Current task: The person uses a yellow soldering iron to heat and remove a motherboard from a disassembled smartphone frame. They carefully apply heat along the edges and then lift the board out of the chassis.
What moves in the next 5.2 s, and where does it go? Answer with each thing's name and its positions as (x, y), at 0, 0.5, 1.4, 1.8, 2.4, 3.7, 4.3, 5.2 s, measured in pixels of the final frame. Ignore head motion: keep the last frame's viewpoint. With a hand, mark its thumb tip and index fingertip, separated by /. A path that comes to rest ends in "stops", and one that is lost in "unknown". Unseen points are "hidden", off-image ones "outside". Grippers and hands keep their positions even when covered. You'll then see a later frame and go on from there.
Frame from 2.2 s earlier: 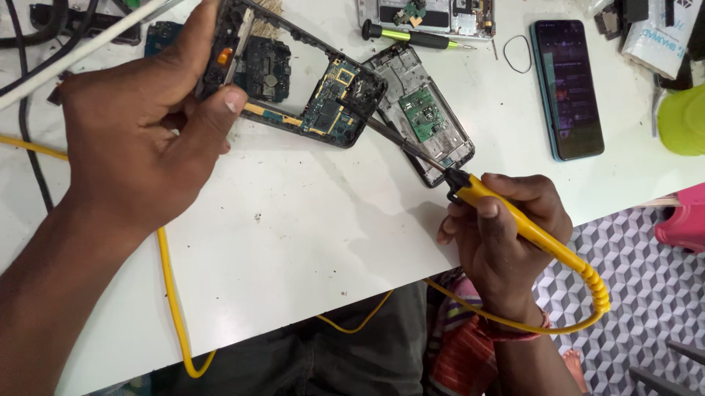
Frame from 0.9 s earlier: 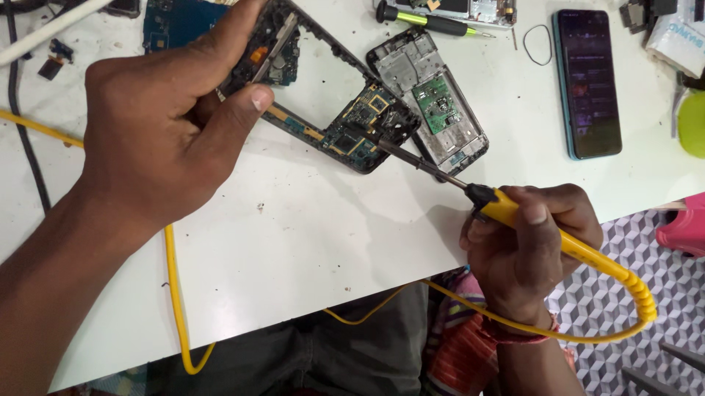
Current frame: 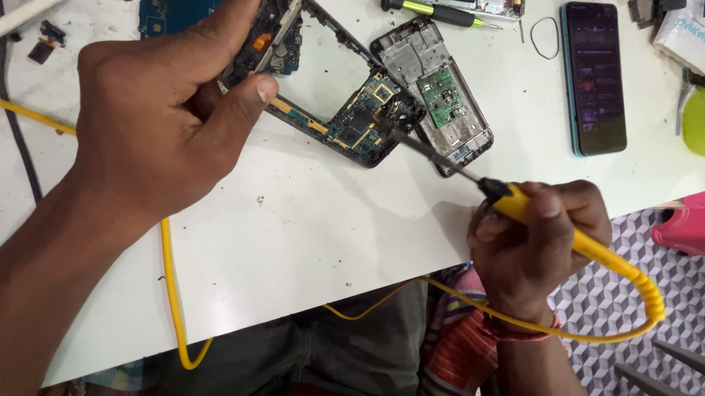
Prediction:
yellow soldering iron: (512, 202) (500, 210) (497, 212) (511, 211) (501, 213) (497, 216) (478, 235) (448, 256)
left hand: (270, 80)/outside (269, 78)/outside (272, 79)/outside (272, 87)/outside (273, 84)/outside (270, 90)/(264, 2) (270, 85)/(264, 6) (267, 78)/(251, 58)
right hand: (552, 193)/(523, 207) (520, 199)/(519, 199) (502, 205)/(518, 200) (524, 203)/(532, 200) (522, 208)/(512, 205) (511, 205)/(516, 195) (503, 248)/(513, 228) (443, 248)/(461, 243)

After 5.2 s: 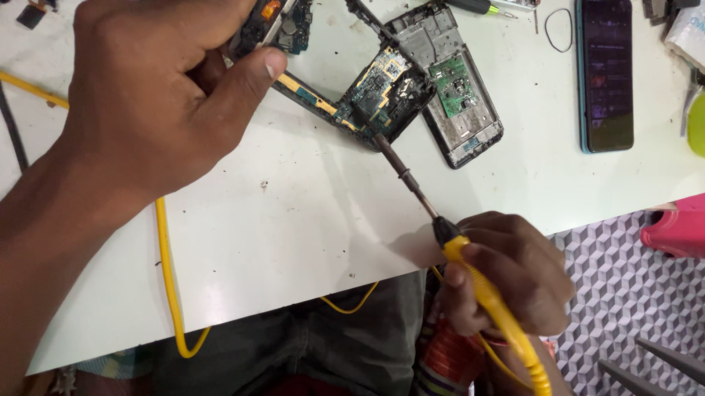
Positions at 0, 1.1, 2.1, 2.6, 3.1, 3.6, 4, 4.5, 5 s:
black phone frame with motherboard: (331, 55) (325, 47) (330, 45) (330, 44) (332, 44) (333, 41) (332, 45) (332, 46) (331, 37)
yellow soldering iron: (458, 250) (409, 255) (407, 252) (420, 250) (429, 248) (425, 249) (419, 254) (419, 257) (422, 250)
left hand: (276, 56)/(259, 33) (268, 49)/outside (269, 56)/outside (269, 56)/outside (273, 56)/outside (273, 55)/outside (272, 59)/outside (274, 59)/outside (271, 55)/outside
right hand: (453, 241)/(472, 237) (403, 245)/(418, 273) (396, 247)/(417, 266) (406, 249)/(426, 254) (423, 247)/(448, 249) (416, 250)/(440, 251) (403, 254)/(430, 255) (407, 258)/(428, 261) (411, 250)/(435, 250)

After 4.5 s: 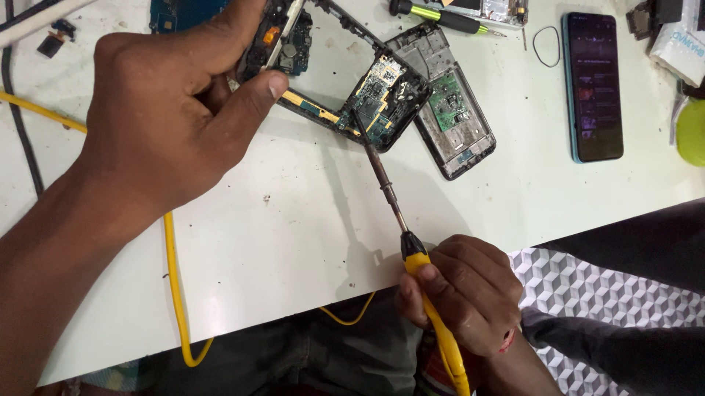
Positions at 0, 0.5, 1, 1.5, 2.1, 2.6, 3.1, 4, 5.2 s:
black phone frame with motherboard: (333, 67) (331, 59) (331, 51) (333, 65) (328, 59) (330, 57) (327, 61) (324, 52) (346, 70)
yellow soldering iron: (418, 263) (420, 256) (420, 247) (430, 247) (435, 258) (441, 250) (436, 253) (434, 248) (441, 264)
left hand: (280, 80)/outside (277, 76)/outside (273, 77)/outside (281, 84)/outside (272, 76)/outside (275, 73)/outside (273, 76)/outside (267, 63)/outside (285, 93)/(284, 11)
right hand: (406, 265)/(426, 267) (409, 257)/(432, 256) (414, 257)/(436, 257) (420, 245)/(442, 249) (439, 255)/(450, 264) (443, 247)/(460, 253) (439, 251)/(452, 263) (429, 247)/(446, 249) (414, 272)/(452, 263)

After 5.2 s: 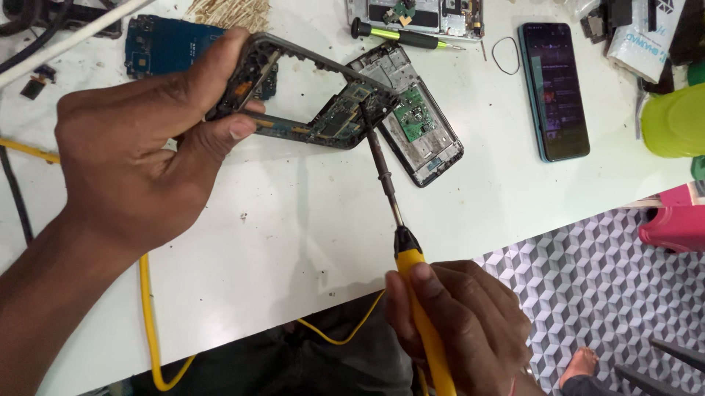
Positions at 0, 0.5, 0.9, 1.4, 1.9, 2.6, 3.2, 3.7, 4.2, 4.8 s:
black phone frame with motherboard: (303, 92) (307, 104) (310, 106) (309, 106) (302, 83) (316, 108) (311, 106) (313, 106) (319, 116) (351, 171)
yellow soldering iron: (411, 264) (439, 268) (449, 258) (469, 242) (496, 192) (497, 201) (501, 202) (507, 207) (498, 213) (469, 232)
left hand: (251, 117)/(238, 46) (251, 120)/(244, 45) (255, 123)/(252, 44) (254, 127)/(248, 53) (243, 100)/(228, 15) (267, 128)/(247, 40) (254, 124)/(246, 46) (253, 125)/(247, 43) (261, 132)/(259, 47) (283, 168)/(302, 101)
right hand: (389, 274)/(418, 262) (402, 280)/(425, 263) (417, 279)/(476, 261) (451, 267)/(502, 232) (524, 217)/(498, 191) (517, 202)/(500, 195) (526, 207)/(502, 196) (541, 218)/(505, 197) (536, 214)/(495, 206) (500, 233)/(475, 213)

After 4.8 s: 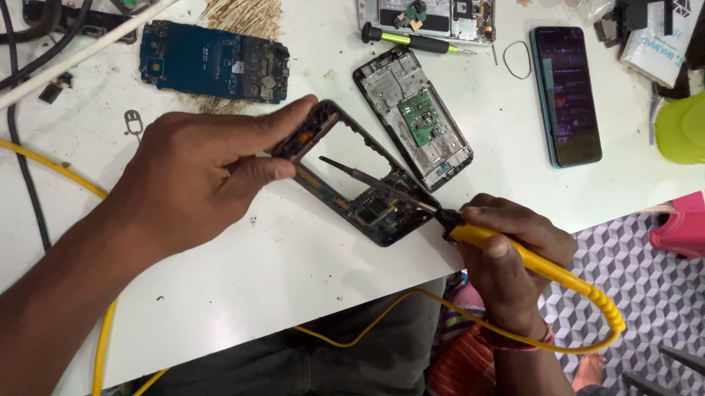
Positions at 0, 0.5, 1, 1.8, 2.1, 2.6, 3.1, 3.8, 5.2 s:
black phone frame with motherboard: (355, 173) (333, 137) (333, 146) (333, 148) (334, 153) (336, 153) (336, 152) (335, 155) (326, 161)
yellow soldering iron: (473, 233) (499, 219) (478, 218) (456, 216) (445, 218) (436, 223) (437, 221) (435, 221) (425, 230)
left hand: (287, 169)/(306, 103) (272, 142)/(271, 80) (273, 148)/(275, 87) (272, 158)/(281, 97) (273, 162)/(282, 100) (275, 161)/(284, 100) (275, 162)/(284, 102) (275, 167)/(286, 111) (271, 159)/(282, 95)
right hand: (504, 234)/(479, 214) (531, 233)/(500, 207) (498, 225)/(479, 205) (447, 224)/(459, 205) (430, 235)/(446, 206) (408, 247)/(424, 217) (411, 248)/(425, 215) (409, 251)/(422, 218) (392, 257)/(409, 225)

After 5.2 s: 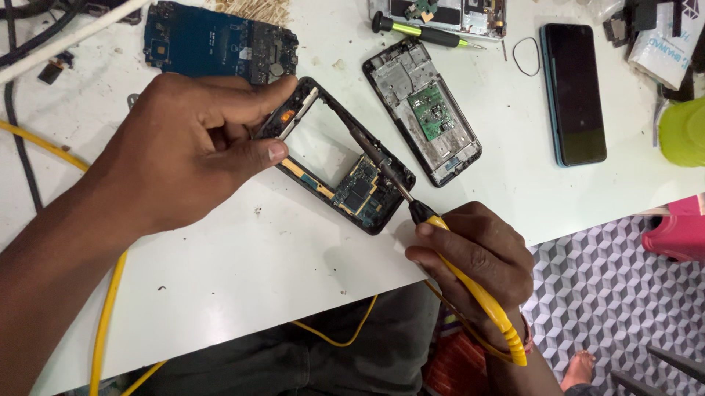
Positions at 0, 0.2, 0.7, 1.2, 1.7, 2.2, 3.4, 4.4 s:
black phone frame with motherboard: (337, 155) (337, 156) (337, 158) (336, 160) (336, 162) (338, 163) (339, 165) (346, 174)
yellow soldering iron: (436, 228) (436, 227) (435, 229) (433, 231) (433, 232) (433, 231) (429, 235) (455, 225)
left hand: (281, 151)/(294, 86) (282, 152)/(294, 85) (282, 155)/(296, 87) (282, 157)/(295, 90) (281, 161)/(294, 96) (286, 162)/(301, 96) (287, 165)/(300, 102) (291, 175)/(306, 113)
right hand: (401, 255)/(421, 223) (403, 255)/(423, 225) (397, 257)/(418, 228) (396, 259)/(416, 228) (395, 262)/(414, 231) (396, 261)/(414, 230) (389, 260)/(407, 237) (430, 263)/(445, 222)

